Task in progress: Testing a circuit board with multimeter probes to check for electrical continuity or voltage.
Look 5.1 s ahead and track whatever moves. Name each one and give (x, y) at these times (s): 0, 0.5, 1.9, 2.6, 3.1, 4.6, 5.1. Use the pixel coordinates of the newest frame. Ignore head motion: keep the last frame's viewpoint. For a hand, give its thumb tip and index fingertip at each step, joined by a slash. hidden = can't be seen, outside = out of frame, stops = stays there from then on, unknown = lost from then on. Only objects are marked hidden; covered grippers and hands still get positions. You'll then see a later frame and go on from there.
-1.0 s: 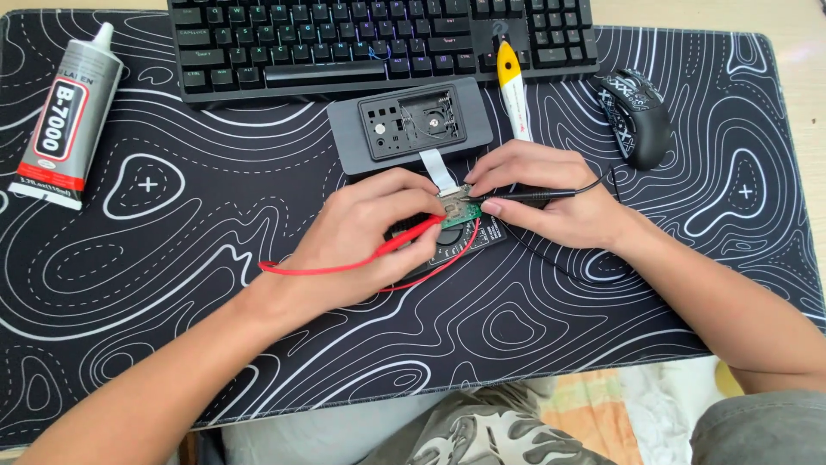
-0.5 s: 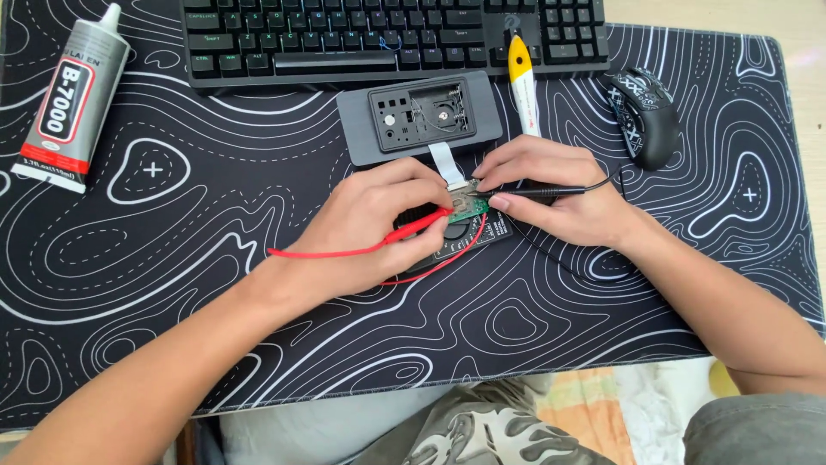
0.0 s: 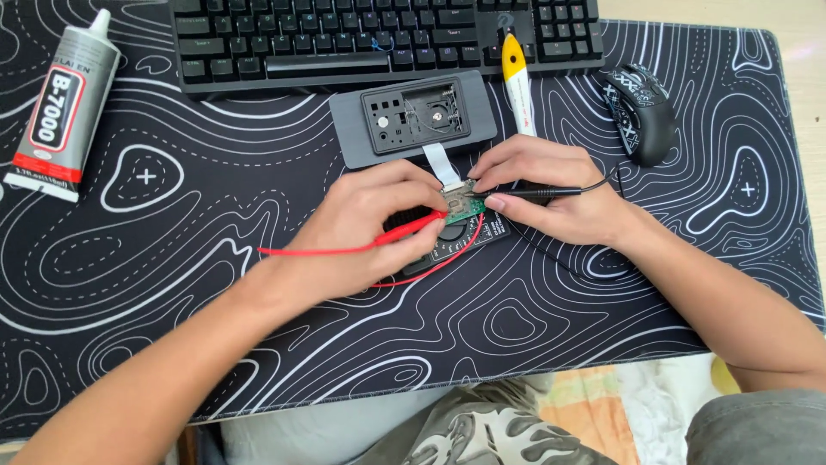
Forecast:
red multimeter probe: (409, 229) (416, 228) (408, 226) (406, 224) (410, 225) (398, 215) (401, 214)
black multimeter probe: (537, 192) (537, 191) (540, 188) (540, 186) (541, 186) (508, 216) (529, 195)
small green circuit board: (462, 204) (464, 202) (462, 202) (467, 203) (467, 202) (450, 187) (453, 188)
left hand: (440, 222)/(446, 216) (447, 220)/(447, 217) (441, 217)/(439, 219) (441, 222)/(438, 220) (446, 219)/(439, 220) (432, 203)/(429, 203) (432, 202)/(428, 205)
right hand: (486, 194)/(473, 188) (485, 193)/(473, 187) (488, 188)/(473, 188) (489, 188)/(474, 188) (489, 187)/(475, 187) (465, 229)/(471, 184) (481, 186)/(470, 179)

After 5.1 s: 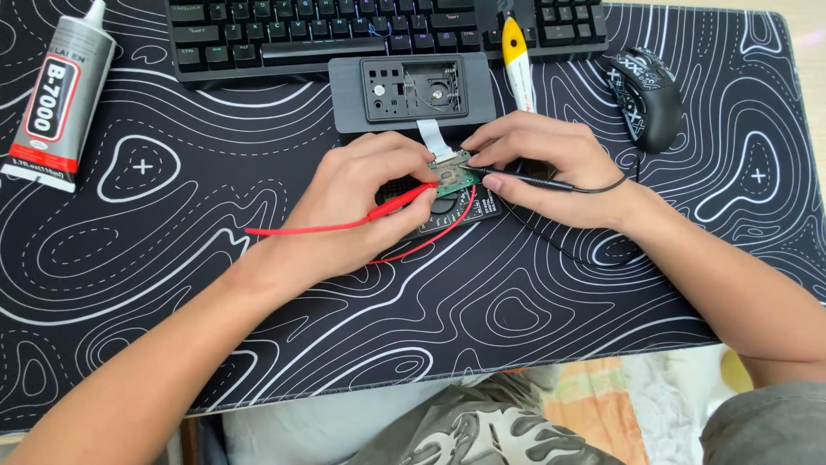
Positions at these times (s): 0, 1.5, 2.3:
left hand: (432, 189)/(428, 192) (437, 189)/(443, 180) (445, 192)/(449, 184)
right hand: (482, 172)/(471, 165) (493, 183)/(482, 166) (501, 185)/(486, 163)

